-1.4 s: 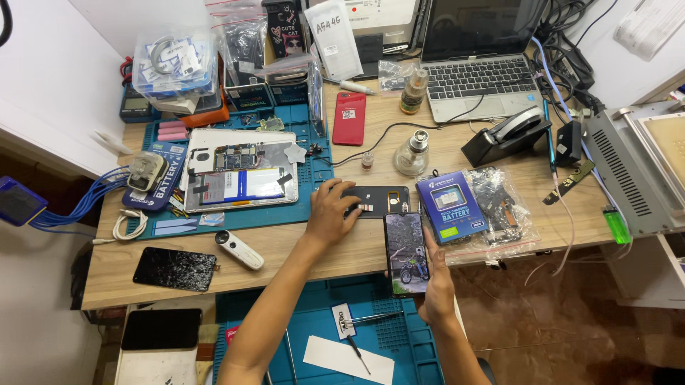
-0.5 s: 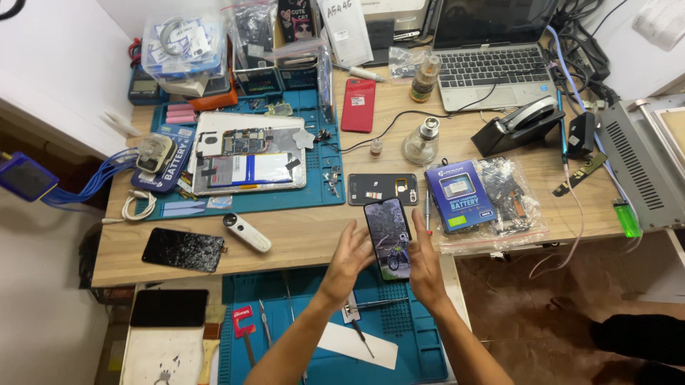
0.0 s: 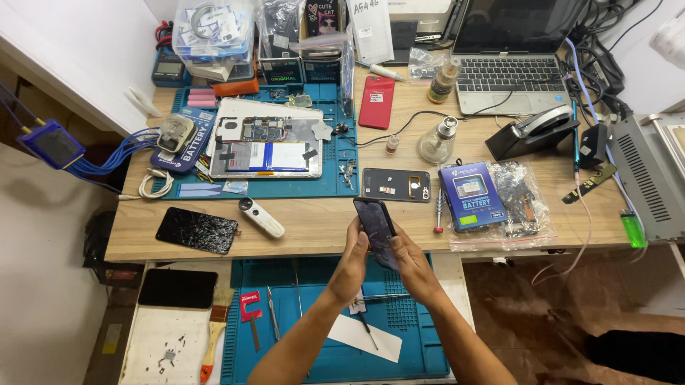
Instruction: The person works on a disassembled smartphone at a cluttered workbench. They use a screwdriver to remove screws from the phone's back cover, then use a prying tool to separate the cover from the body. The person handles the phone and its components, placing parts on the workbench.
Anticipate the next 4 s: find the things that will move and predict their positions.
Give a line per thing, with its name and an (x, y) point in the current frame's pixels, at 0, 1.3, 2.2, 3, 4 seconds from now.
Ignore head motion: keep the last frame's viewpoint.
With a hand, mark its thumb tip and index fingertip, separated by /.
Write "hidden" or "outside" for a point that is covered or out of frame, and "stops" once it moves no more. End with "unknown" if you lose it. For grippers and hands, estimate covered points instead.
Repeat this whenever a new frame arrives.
small precision screwdriver with red cap: (439, 209) (437, 214) (441, 224) (418, 224) (408, 218)
left hand: (364, 229)/(363, 207) (339, 237)/(334, 213) (365, 250)/(345, 211) stops
right hand: (393, 233)/(378, 212) (413, 213)/(415, 201) (446, 220)/(450, 219) (417, 225)/(417, 222) (407, 220)/(406, 213)

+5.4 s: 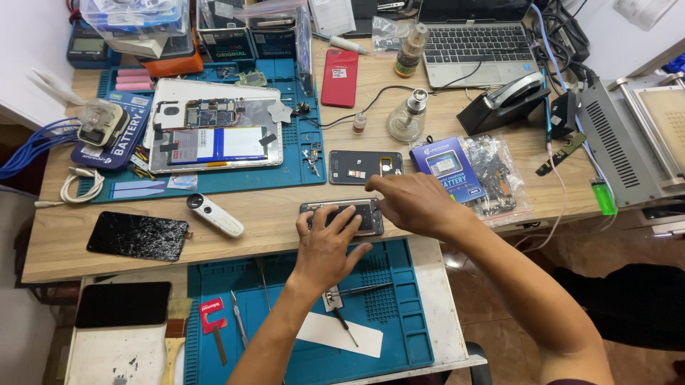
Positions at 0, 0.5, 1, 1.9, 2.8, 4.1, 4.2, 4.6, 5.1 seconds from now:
left hand: (368, 246)/(360, 222) (372, 235)/(361, 220) (367, 226)/(360, 219) (362, 217)/(361, 217) stops
right hand: (383, 204)/(371, 187) (385, 207)/(374, 191) (388, 207)/(380, 195) (388, 195)/(390, 192) (384, 192)/(386, 190) (378, 190)/(368, 178) (377, 189)/(382, 183) (376, 190)/(377, 188) (379, 190)/(380, 189)

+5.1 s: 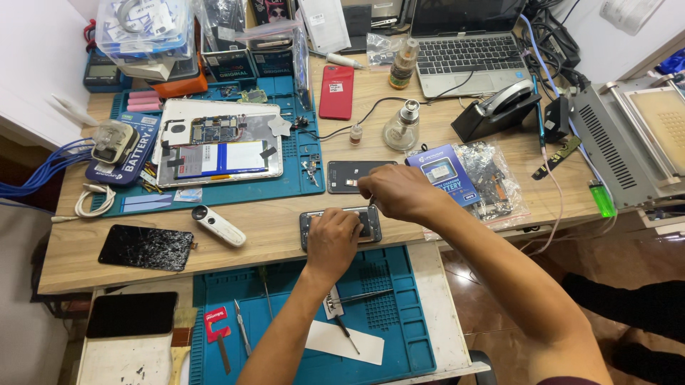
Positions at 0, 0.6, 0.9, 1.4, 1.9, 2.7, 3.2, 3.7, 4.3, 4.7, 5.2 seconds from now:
small precision screwdriver with red cap: (372, 199) (368, 197) (369, 195) (375, 198) (386, 195) (412, 180) (405, 186) (388, 201) (383, 202) (378, 202) (372, 198)
left hand: (358, 225)/(357, 225) (359, 224)/(358, 225) (359, 224)/(358, 224) (361, 221)/(358, 220) (362, 216)/(361, 213) (366, 174)/(366, 172) (351, 183)/(359, 173) (365, 225)/(364, 208) stops
right hand: (374, 197)/(376, 196) (368, 198)/(362, 183) (372, 195)/(364, 179) (377, 198)/(369, 181) (386, 201)/(384, 190) (408, 185)/(407, 178) (401, 188)/(400, 182) (392, 201)/(392, 198) (387, 199)/(391, 198) (382, 199)/(385, 198) (372, 201)/(370, 187)

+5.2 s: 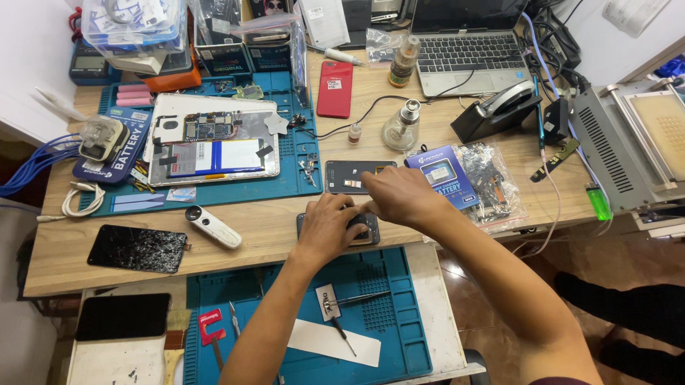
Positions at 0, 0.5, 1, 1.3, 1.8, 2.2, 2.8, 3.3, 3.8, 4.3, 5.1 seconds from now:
small precision screwdriver with red cap: (370, 200) (370, 202) (369, 201) (374, 203) (384, 198) (393, 200) (390, 225) (386, 227) (374, 219) (384, 224) (375, 225)
left hand: (361, 228)/(360, 212) (361, 228)/(360, 211) (361, 228)/(361, 211) (361, 227)/(361, 210) (364, 224)/(362, 203) (362, 210)/(362, 208) (346, 208)/(357, 198) (348, 208)/(357, 197) (349, 183)/(351, 159) (347, 203)/(352, 191) (355, 235)/(361, 223)
right hand: (371, 204)/(369, 190) (375, 202)/(371, 187) (373, 199)/(366, 181) (378, 198)/(371, 183) (390, 203)/(382, 189) (397, 203)/(397, 198) (396, 223)/(394, 220) (391, 227)/(391, 223) (381, 227)/(373, 211) (385, 231)/(376, 212) (385, 224)/(377, 206)

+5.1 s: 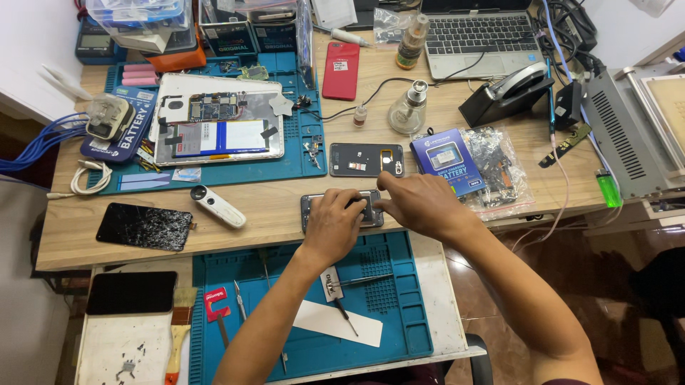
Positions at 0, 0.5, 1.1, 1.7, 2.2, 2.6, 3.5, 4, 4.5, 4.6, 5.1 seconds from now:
left hand: (359, 216)/(365, 205) (359, 216)/(365, 205) (366, 218)/(370, 206) (363, 213)/(359, 214) (363, 214)/(358, 214) (362, 214)/(359, 215) (361, 158)/(360, 158) (362, 211)/(364, 206) stops
right hand: (389, 204)/(382, 187) (388, 207)/(383, 188) (395, 207)/(384, 191) (391, 208)/(393, 203) (392, 208)/(395, 204) (384, 201)/(375, 195) (386, 206)/(384, 191) (387, 205)/(379, 190) stops

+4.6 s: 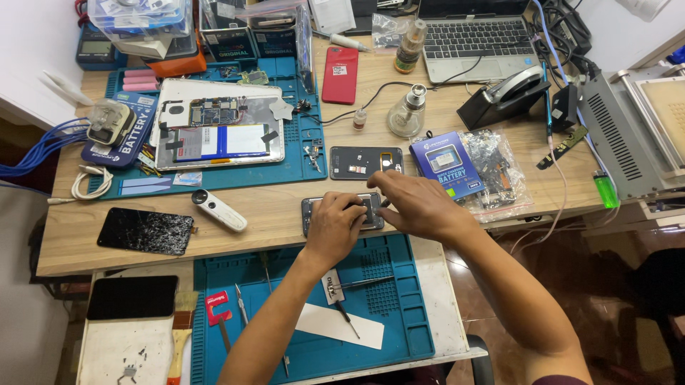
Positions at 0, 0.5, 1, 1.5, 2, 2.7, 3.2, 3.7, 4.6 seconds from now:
small precision screwdriver with red cap: (384, 203) (385, 204) (388, 209) (393, 219) (389, 219) (387, 213) (380, 213) (383, 216) (385, 217)
left hand: (361, 216)/(365, 213) (362, 217)/(365, 213) (370, 220)/(370, 211) (370, 215)/(366, 216) (370, 215)/(366, 215) (358, 172)/(361, 168) (362, 222)/(366, 212) stops
right hand: (384, 209)/(374, 189) (383, 209)/(376, 189) (395, 210)/(387, 198) (398, 218)/(401, 215) (392, 222)/(390, 214) (390, 213)/(390, 202) stops

